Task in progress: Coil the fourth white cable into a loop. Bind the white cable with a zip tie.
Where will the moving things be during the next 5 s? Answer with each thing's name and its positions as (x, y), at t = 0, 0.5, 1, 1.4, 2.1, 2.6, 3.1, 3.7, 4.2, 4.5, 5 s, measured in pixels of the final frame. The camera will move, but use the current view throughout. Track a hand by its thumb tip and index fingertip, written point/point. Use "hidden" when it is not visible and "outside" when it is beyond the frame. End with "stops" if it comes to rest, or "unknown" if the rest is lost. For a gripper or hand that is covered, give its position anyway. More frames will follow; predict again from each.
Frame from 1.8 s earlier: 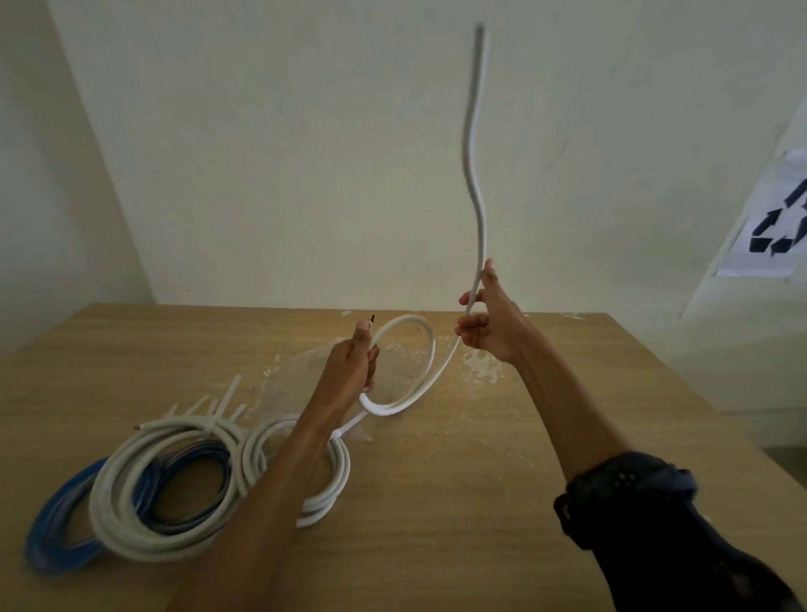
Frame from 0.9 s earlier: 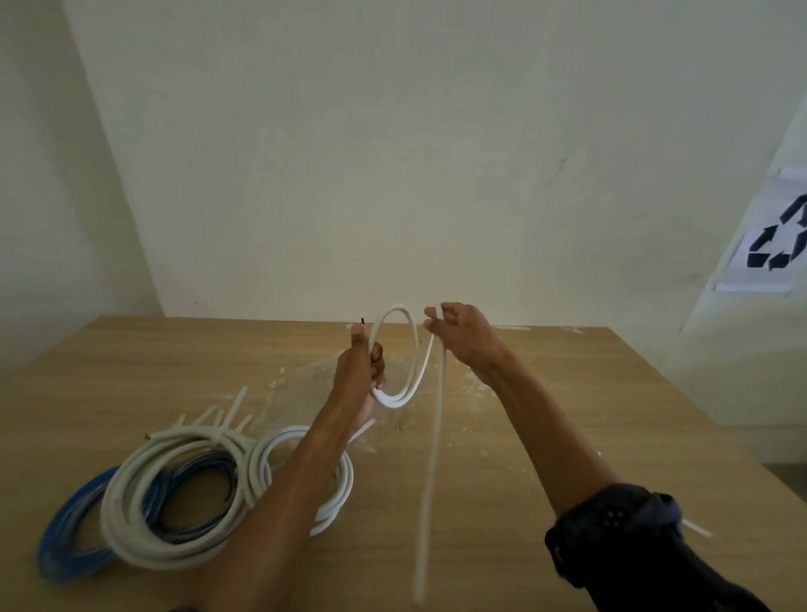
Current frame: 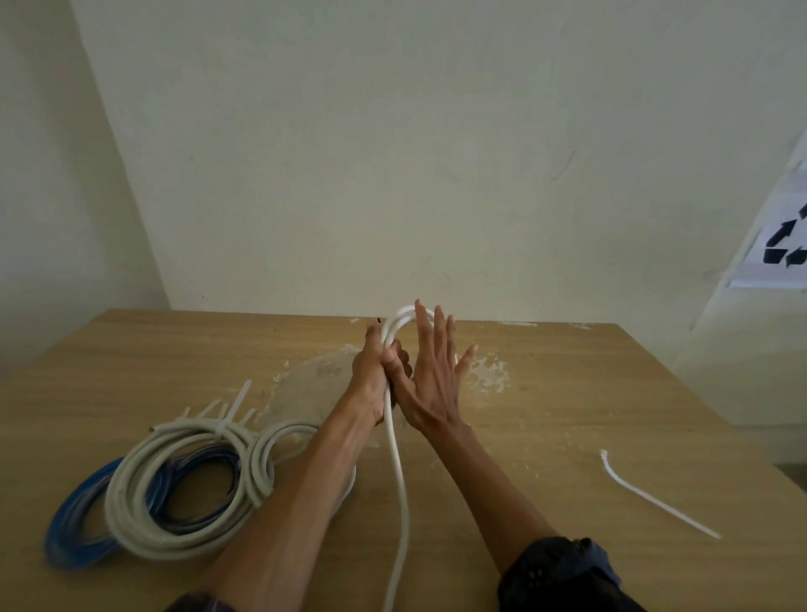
white cable: (398, 353) (413, 381) (404, 412) (410, 383) (403, 358) (363, 338) (404, 350) (411, 389) (419, 376) (451, 374) (479, 400)
left hand: (375, 324)/(394, 359) (350, 333)/(364, 376) (361, 340)/(358, 385) (373, 324)/(367, 362) (353, 322)/(348, 351) (303, 330)/(328, 354) (349, 318)/(359, 358) (367, 335)/(375, 376) (368, 338)/(374, 371) (451, 393)/(430, 348) (508, 431)/(470, 451)
right hand: (397, 348)/(420, 301) (432, 326)/(430, 325) (429, 369)/(434, 359) (433, 330)/(429, 354) (411, 355)/(432, 381) (467, 349)/(446, 364) (461, 330)/(461, 325) (448, 378)/(446, 360) (468, 348)/(468, 385) (497, 350)/(496, 381) (537, 362)/(510, 396)

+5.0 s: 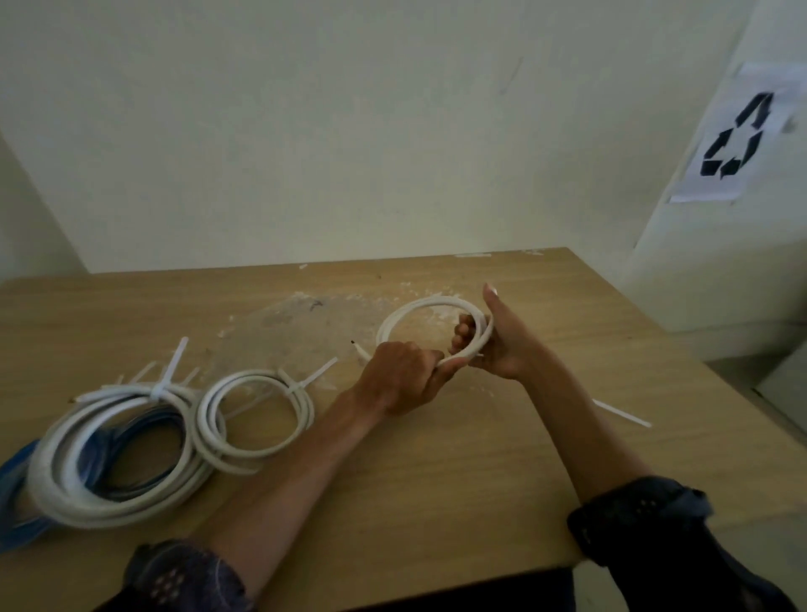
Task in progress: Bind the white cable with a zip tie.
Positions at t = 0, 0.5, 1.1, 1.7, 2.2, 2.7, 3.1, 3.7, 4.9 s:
white cable: (432, 331) (420, 334) (362, 291) (390, 313) (391, 317) (395, 318) (392, 333) (401, 342) (419, 361)
white zip tie: (612, 409) (584, 390) (354, 300) (351, 273) (369, 275) (377, 291) (378, 301) (388, 326) (409, 313)
left hand: (461, 357)/(426, 381) (445, 345)/(420, 377) (330, 271)/(342, 325) (369, 291)/(386, 295) (391, 294)/(391, 273) (388, 297)/(394, 283) (394, 310)/(398, 303) (393, 321)/(405, 316) (415, 338)/(415, 363)
right hand: (487, 288)/(463, 324) (534, 376)/(549, 378) (400, 307)/(392, 305) (379, 316)/(377, 305) (403, 290)/(405, 284) (404, 305)/(403, 290) (400, 314)/(395, 305) (399, 324)/(397, 320) (411, 323)/(409, 326)

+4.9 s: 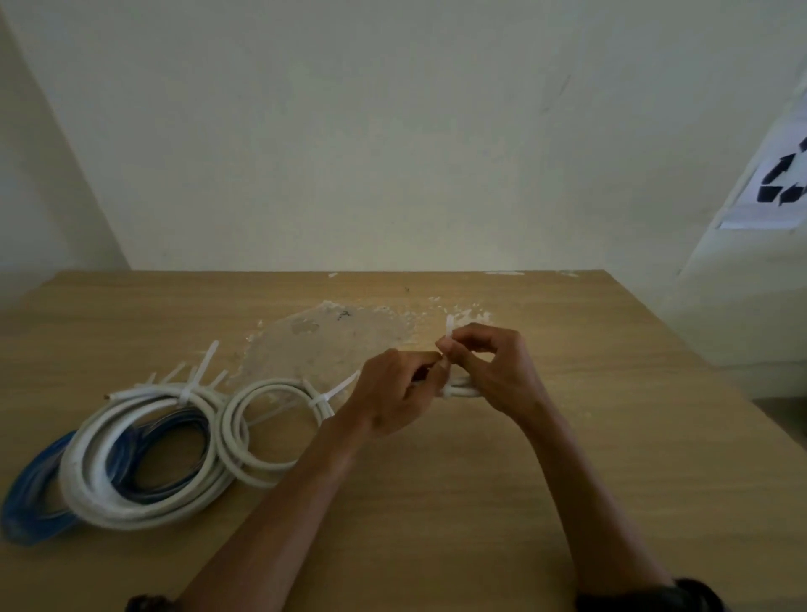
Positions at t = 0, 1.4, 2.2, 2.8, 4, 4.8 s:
white cable: (448, 384) (429, 369) (433, 362) (434, 365) (392, 353) (253, 435)
white zip tie: (449, 343) (421, 316) (444, 301) (438, 292) (375, 265) (240, 358)
left hand: (445, 359)/(443, 386) (434, 331)/(430, 349) (442, 333)/(443, 318) (432, 317)/(441, 325) (366, 287)/(373, 303) (194, 383)/(199, 374)
right hand: (441, 343)/(440, 346) (473, 310)/(450, 362) (442, 303)/(435, 304) (432, 295)/(430, 295) (411, 291)/(426, 307) (285, 370)/(291, 376)

